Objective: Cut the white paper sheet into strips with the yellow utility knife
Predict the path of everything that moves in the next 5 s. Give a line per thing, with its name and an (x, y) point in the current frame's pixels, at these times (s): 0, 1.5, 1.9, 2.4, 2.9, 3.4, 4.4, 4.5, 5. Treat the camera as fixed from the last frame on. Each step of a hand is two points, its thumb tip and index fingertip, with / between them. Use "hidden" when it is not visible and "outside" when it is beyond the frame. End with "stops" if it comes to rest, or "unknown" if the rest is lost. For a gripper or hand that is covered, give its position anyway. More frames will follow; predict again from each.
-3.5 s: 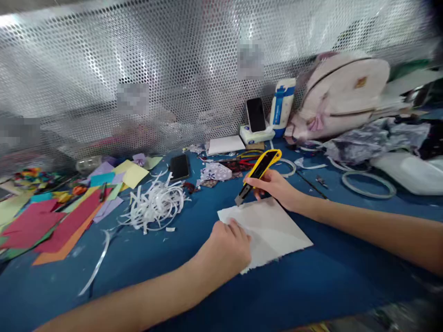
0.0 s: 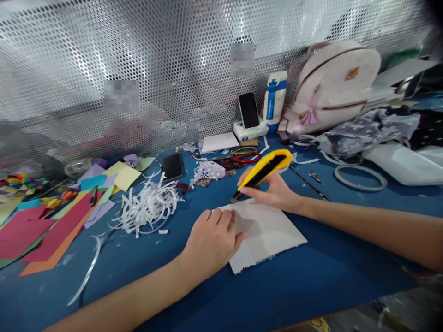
yellow utility knife: (263, 172) (275, 187) (276, 167) (262, 178) (265, 181) (263, 178) (263, 166) stops
right hand: (238, 191)/(240, 188) (245, 199)/(248, 197) (248, 184)/(248, 183) (239, 199)/(238, 193) (241, 199)/(240, 192) (239, 198)/(239, 192) (240, 183)/(245, 181) (240, 182)/(245, 181) (239, 186)/(243, 184)

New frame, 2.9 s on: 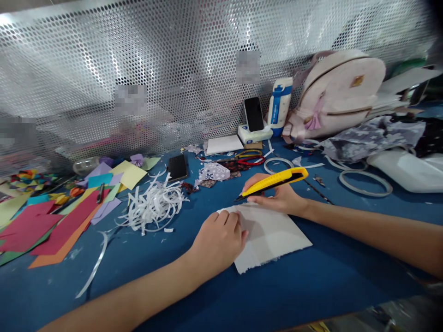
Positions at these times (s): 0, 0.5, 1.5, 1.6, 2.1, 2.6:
yellow utility knife: (271, 183) (269, 180) (269, 168) (269, 168) (266, 170) (266, 162)
white paper sheet: (263, 233) (263, 234) (264, 234) (264, 233) (264, 234) (267, 245)
right hand: (247, 200)/(246, 193) (245, 199)/(244, 193) (246, 184)/(251, 182) (246, 184)/(251, 183) (245, 187)/(248, 186) (247, 176)/(249, 176)

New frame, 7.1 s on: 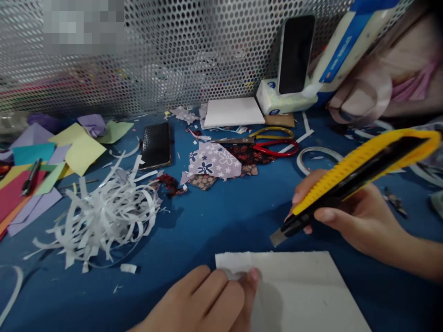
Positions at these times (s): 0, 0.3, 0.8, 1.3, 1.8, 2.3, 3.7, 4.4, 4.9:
yellow utility knife: (354, 178) (306, 190) (297, 198) (299, 197) (298, 197) (301, 193) stops
white paper sheet: (291, 304) (285, 319) (284, 322) (283, 320) stops
left hand: (242, 291)/(250, 280) (246, 307)/(254, 277) (244, 302)/(253, 278) (242, 301)/(250, 284) (243, 301)/(249, 286) (243, 301)/(251, 281) (243, 301)/(252, 282) (244, 301)/(251, 281) (242, 297)/(249, 282)
right hand: (302, 213)/(298, 203) (263, 219)/(267, 208) (256, 230)/(261, 214) (260, 225)/(262, 214) (259, 235)/(262, 216) (264, 229)/(266, 216) stops

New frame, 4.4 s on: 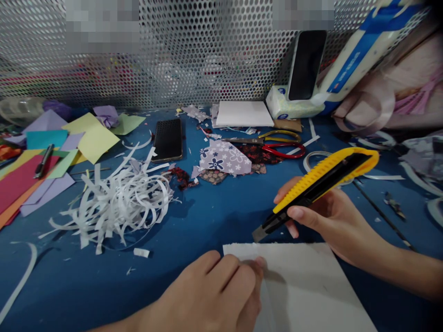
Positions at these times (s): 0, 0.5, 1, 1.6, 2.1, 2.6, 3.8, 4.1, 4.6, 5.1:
yellow utility knife: (317, 186) (316, 187) (313, 186) (317, 187) (316, 188) (319, 189) (320, 187) (319, 188) (316, 189) (344, 201)
right hand: (280, 217)/(282, 205) (277, 217)/(279, 206) (275, 216)/(278, 206) (279, 213)/(280, 204) (278, 215)/(279, 208) (275, 217)/(278, 207) (278, 216)/(281, 205) (276, 217)/(280, 205) (274, 220)/(278, 206) (282, 218)/(281, 218)

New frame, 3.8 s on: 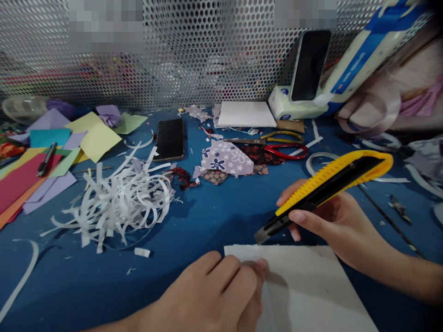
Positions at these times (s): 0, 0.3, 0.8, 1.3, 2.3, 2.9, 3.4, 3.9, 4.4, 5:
yellow utility knife: (324, 189) (324, 190) (320, 190) (349, 203) (354, 202) (350, 203) (350, 207) (353, 205) (359, 214) (355, 221)
white paper sheet: (296, 301) (296, 300) (296, 301) (304, 306) (302, 297) (301, 297) (301, 298) (301, 298) (304, 304) (313, 326)
left hand: (258, 282)/(260, 275) (259, 281)/(261, 271) (255, 281)/(261, 273) (264, 285)/(268, 269) (252, 272)/(253, 255) (251, 274)/(253, 257) (252, 272)/(247, 265) (249, 270)/(245, 266) (249, 274)/(252, 257) (251, 277)/(247, 264)
right hand: (281, 218)/(284, 207) (279, 219)/(283, 207) (277, 222)/(281, 208) (285, 220)/(284, 220) (291, 223)/(289, 220) (289, 230)/(287, 221) (291, 236)/(285, 228) (297, 238)/(289, 228) (298, 256)/(288, 241) (300, 258)/(289, 244)

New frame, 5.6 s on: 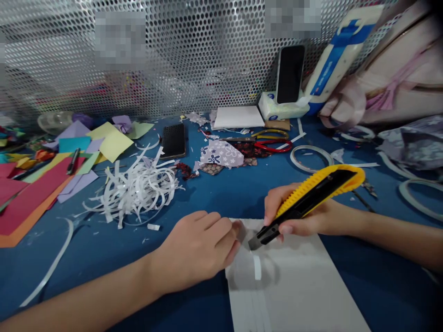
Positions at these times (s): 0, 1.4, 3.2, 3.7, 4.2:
yellow utility knife: (308, 199) (349, 261) (358, 209) (374, 225) (348, 209)
white paper sheet: (284, 276) (284, 278) (280, 247) (280, 247) (288, 265)
thin white paper strip: (257, 268) (230, 318) (129, 167) hidden hidden
left hand: (241, 237)/(233, 234) (239, 237)/(230, 238) (128, 159)/(117, 150) (204, 223)/(202, 193) (246, 305)/(240, 250)
right hand: (279, 236)/(268, 225) outside/(283, 312) (275, 229)/(276, 221) (276, 234)/(278, 228) (289, 236)/(285, 227)

